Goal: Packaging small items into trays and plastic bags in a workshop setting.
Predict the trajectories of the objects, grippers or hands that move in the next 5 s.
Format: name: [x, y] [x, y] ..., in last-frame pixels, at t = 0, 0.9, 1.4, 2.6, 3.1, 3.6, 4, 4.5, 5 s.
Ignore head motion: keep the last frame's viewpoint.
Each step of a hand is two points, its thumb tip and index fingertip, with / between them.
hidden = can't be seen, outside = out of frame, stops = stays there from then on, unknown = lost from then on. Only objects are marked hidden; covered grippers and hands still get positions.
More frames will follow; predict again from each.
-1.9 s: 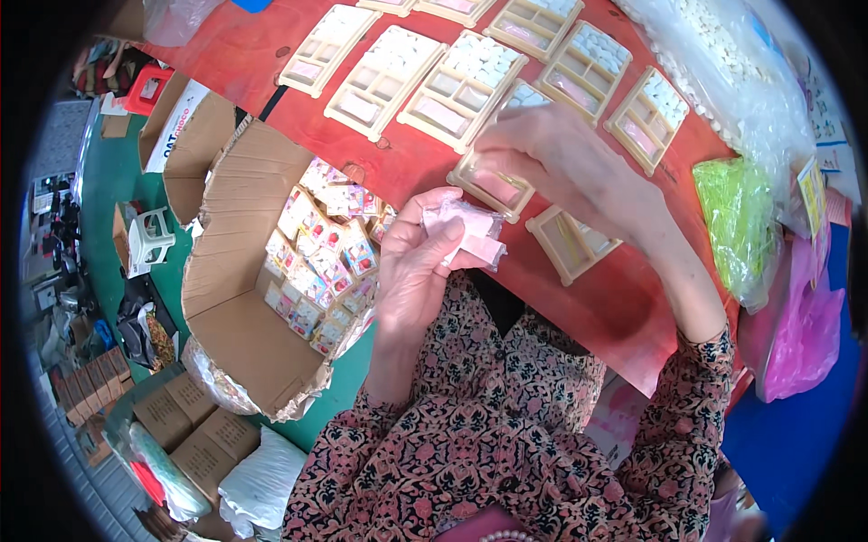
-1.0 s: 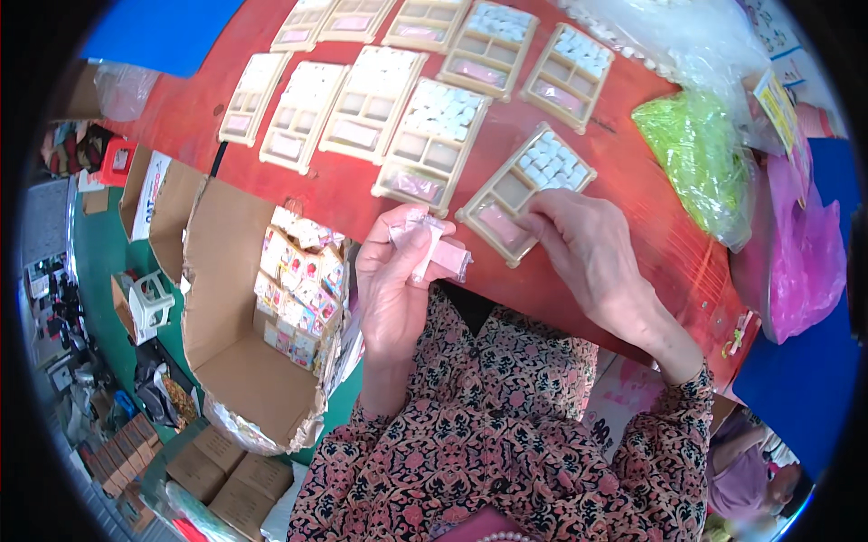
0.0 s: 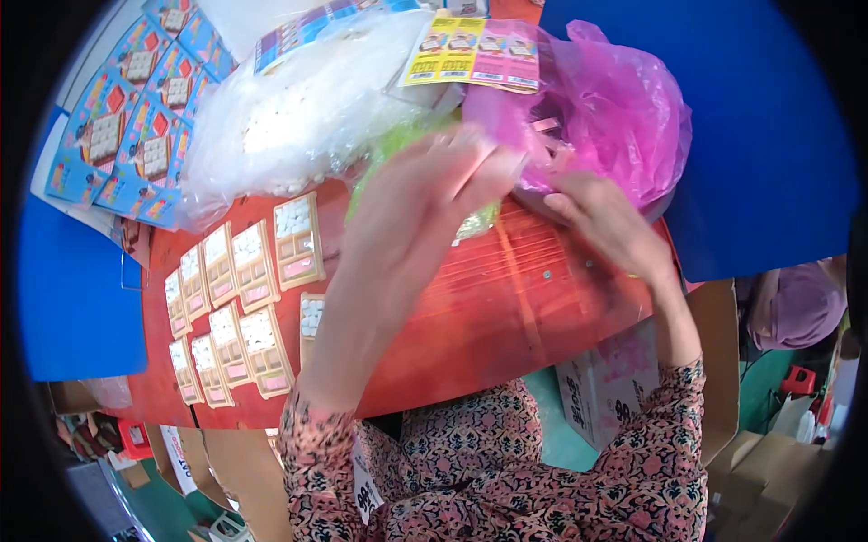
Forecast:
pink plastic bag: [604, 115] [589, 137] [587, 138] [584, 133] [596, 137] [552, 128] [546, 109] [539, 114] [537, 116]
left hand: [472, 148]/[487, 139] [569, 171]/[570, 133] [533, 156]/[536, 141] [569, 1]/outside [670, 13]/[672, 5] [590, 61]/outside [586, 203]/[594, 186] [564, 191]/[568, 180] [556, 190]/[562, 183]
right hand: [562, 192]/[566, 187] [591, 136]/[578, 132] [657, 144]/[660, 127] [633, 118]/[624, 134] [620, 142]/[611, 129] [597, 160]/[587, 147] [593, 174]/[584, 154] [598, 175]/[580, 137] [582, 178]/[562, 147]

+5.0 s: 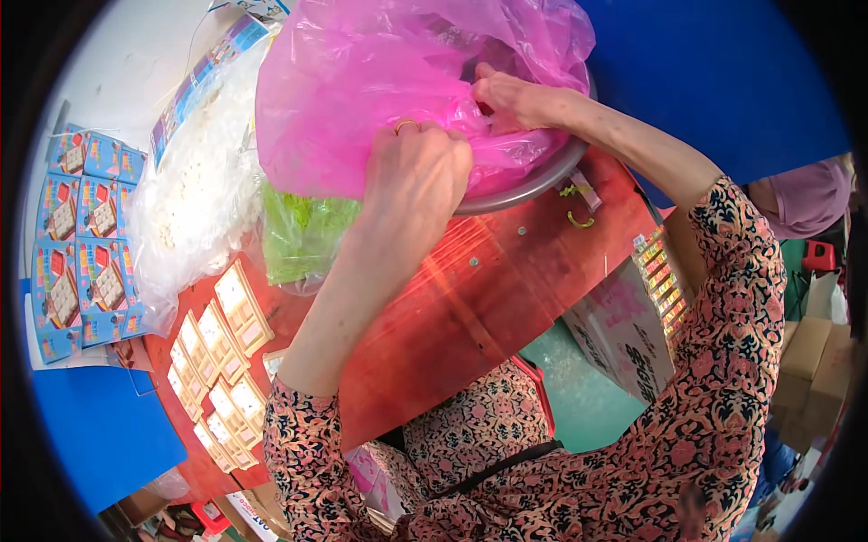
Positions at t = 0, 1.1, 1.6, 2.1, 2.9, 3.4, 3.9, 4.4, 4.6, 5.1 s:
pink plastic bag: [407, 88] [417, 91] [409, 86] [383, 130] stops
bunch of strawberry sachets: hidden [505, 80] [496, 65] [418, 220] [345, 335] [353, 362] [354, 385] [369, 446] [362, 455] [343, 460]
strawberry sachet: hidden hidden hidden hidden hidden [370, 347] [358, 346] [320, 386] [313, 410] [300, 425]
left hand: [440, 169]/[445, 157] [437, 176]/[447, 162] [476, 136]/[445, 127] [338, 223]/[394, 174] [315, 317]/[330, 300] [319, 346]/[340, 325] [318, 370]/[344, 350] [336, 427]/[369, 411] [332, 439]/[358, 424] [315, 444]/[332, 428]
right hand: [493, 129]/[456, 105] [490, 90]/[486, 76] [485, 27]/[475, 26] [391, 223]/[382, 201] [365, 310]/[346, 301] [395, 350]/[365, 345] [358, 348]/[352, 340] [314, 382]/[314, 378] [306, 406]/[308, 400] [300, 422]/[299, 416]

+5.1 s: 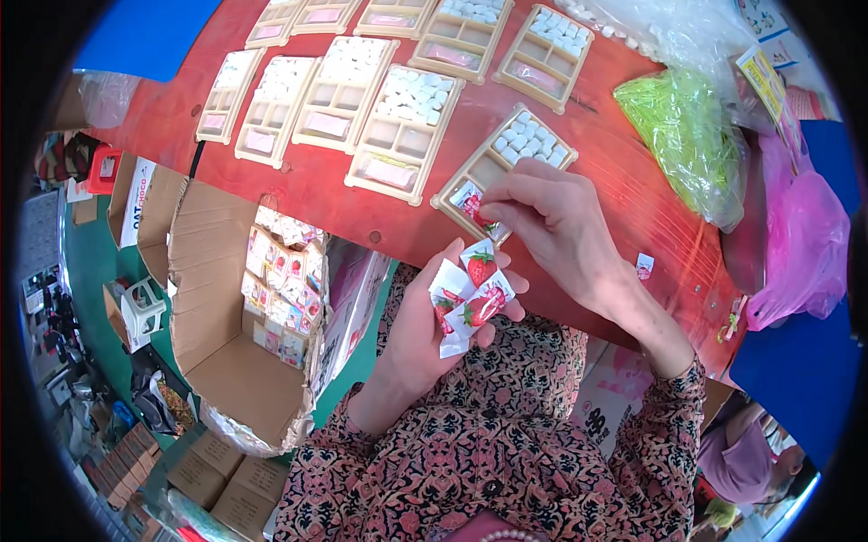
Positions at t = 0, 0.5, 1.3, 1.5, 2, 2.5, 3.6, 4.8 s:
bunch of strawberry sachets: [468, 295] [476, 287] [469, 281] [470, 277] [467, 275] [465, 272] [472, 269] [473, 271]
strawberry sachet: hidden [509, 246] [550, 77] [524, 100] [506, 96] [501, 95] [503, 86] [535, 70]
left hand: [450, 243]/[506, 254] [463, 224]/[511, 235] [466, 222]/[504, 238] [471, 219]/[507, 234] [469, 219]/[503, 231] [467, 221]/[500, 229] [474, 222]/[506, 227] [472, 222]/[505, 234]
right hand: [503, 212]/[502, 203] [513, 229]/[510, 231] [580, 77]/[577, 80] [570, 89]/[573, 79] [529, 101]/[523, 86] [512, 93]/[517, 87] [518, 92]/[523, 92] [545, 67]/[543, 63]

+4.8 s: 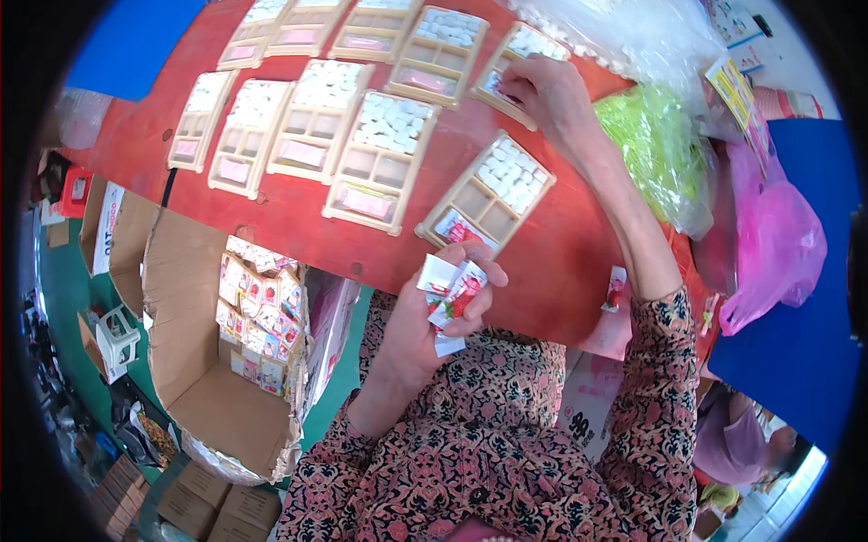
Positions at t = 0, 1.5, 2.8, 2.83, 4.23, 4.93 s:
bunch of strawberry sachets: [452, 295] [376, 317] [369, 291] [365, 292] [349, 272] [337, 288]
strawberry sachet: hidden hidden [392, 222] [389, 220] [422, 76] [410, 78]
left hand: [447, 247]/[480, 257] [367, 279]/[398, 262] [376, 252]/[376, 246] [374, 253]/[371, 247] [331, 233]/[350, 205] [306, 228]/[360, 214]
right hand: [512, 86]/[510, 81] [359, 174]/[362, 170] [397, 179]/[389, 187] [404, 174]/[393, 182] [446, 74]/[447, 66] [365, 193]/[370, 195]

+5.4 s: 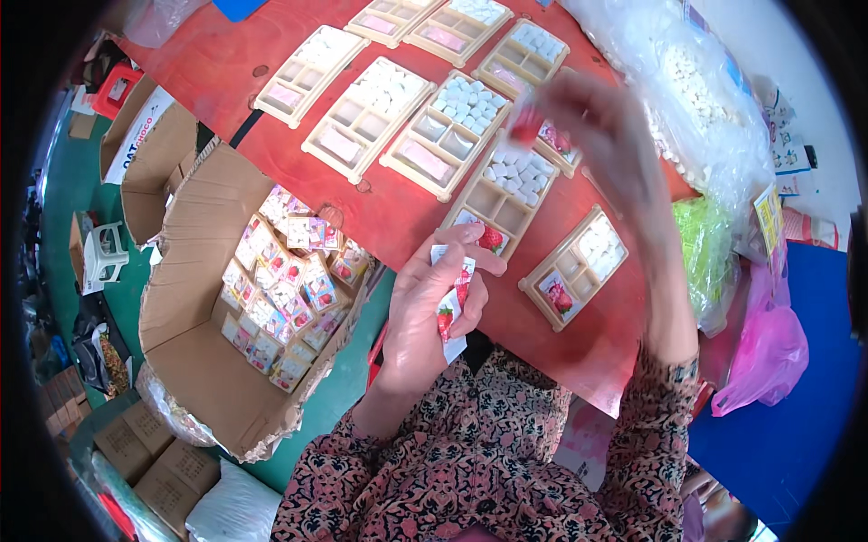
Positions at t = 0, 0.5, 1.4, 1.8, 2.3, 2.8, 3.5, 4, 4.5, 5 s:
bunch of strawberry sachets: [453, 298] [416, 287] [418, 269] [412, 284] [391, 270] [394, 274] [391, 298] [354, 277] [334, 251] [345, 233]
strawberry sachet: [522, 125] [514, 73] stops
strawberry sachet: hidden hidden [428, 249] [429, 234] [440, 146] [436, 154] [430, 165] stops
strawberry sachet: hidden hidden hidden hidden hidden [396, 242] [391, 159] [348, 144] stops
left hand: [454, 249]/[476, 232] [405, 246]/[433, 227] [397, 218]/[425, 206] [387, 213]/[430, 209] [379, 237]/[404, 221] [387, 236]/[404, 225] [375, 226]/[414, 223] [331, 208]/[362, 198] [305, 197]/[328, 186] [284, 193]/[324, 169]
right hand: [545, 116]/[535, 108] [504, 46]/[503, 47] [440, 225]/[459, 225] [444, 204]/[458, 203] [436, 116]/[438, 114] [389, 204]/[411, 208] [389, 122]/[398, 122] [328, 112]/[325, 113] [345, 289]/[349, 256] [362, 254]/[364, 232]

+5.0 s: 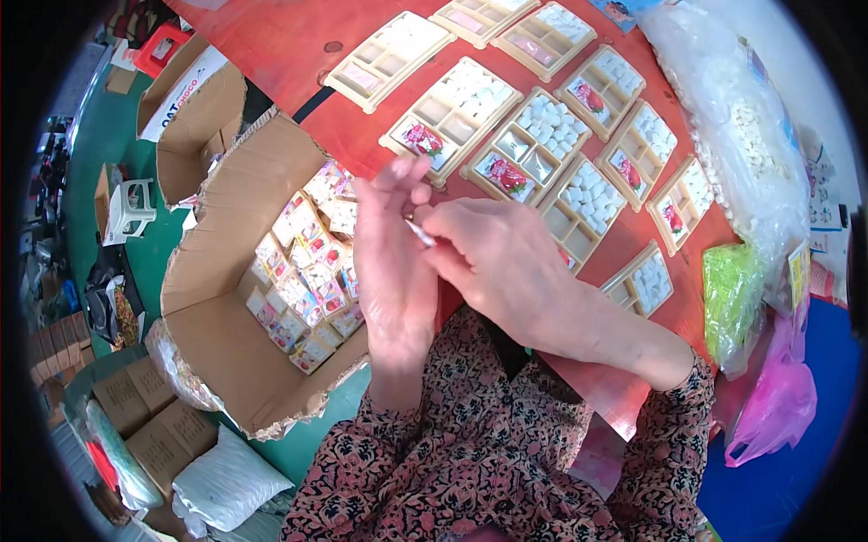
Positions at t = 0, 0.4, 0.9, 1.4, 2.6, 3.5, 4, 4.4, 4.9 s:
pink plastic bag: [776, 400] [776, 400] [776, 400] [776, 400] [776, 400] [762, 374] [743, 333] stops
strawberry sachet: hidden [446, 190] [471, 209] [533, 48] [590, 85] stops
left hand: [361, 182]/[405, 163] [443, 207]/[442, 192] [451, 212]/[447, 196] [434, 207]/[439, 198] [576, 255]/[579, 249] [733, 415]/[762, 405] [717, 445]/[726, 445] [688, 472]/[699, 473] [672, 464]/[685, 464]
right hand: [437, 258]/[443, 236] [457, 197]/[458, 190] [499, 181]/[498, 177] [552, 49]/[556, 51] [686, 480]/[692, 458] [721, 377]/[726, 365] [717, 379]/[722, 361] [732, 370]/[737, 361] [726, 364]/[733, 352]

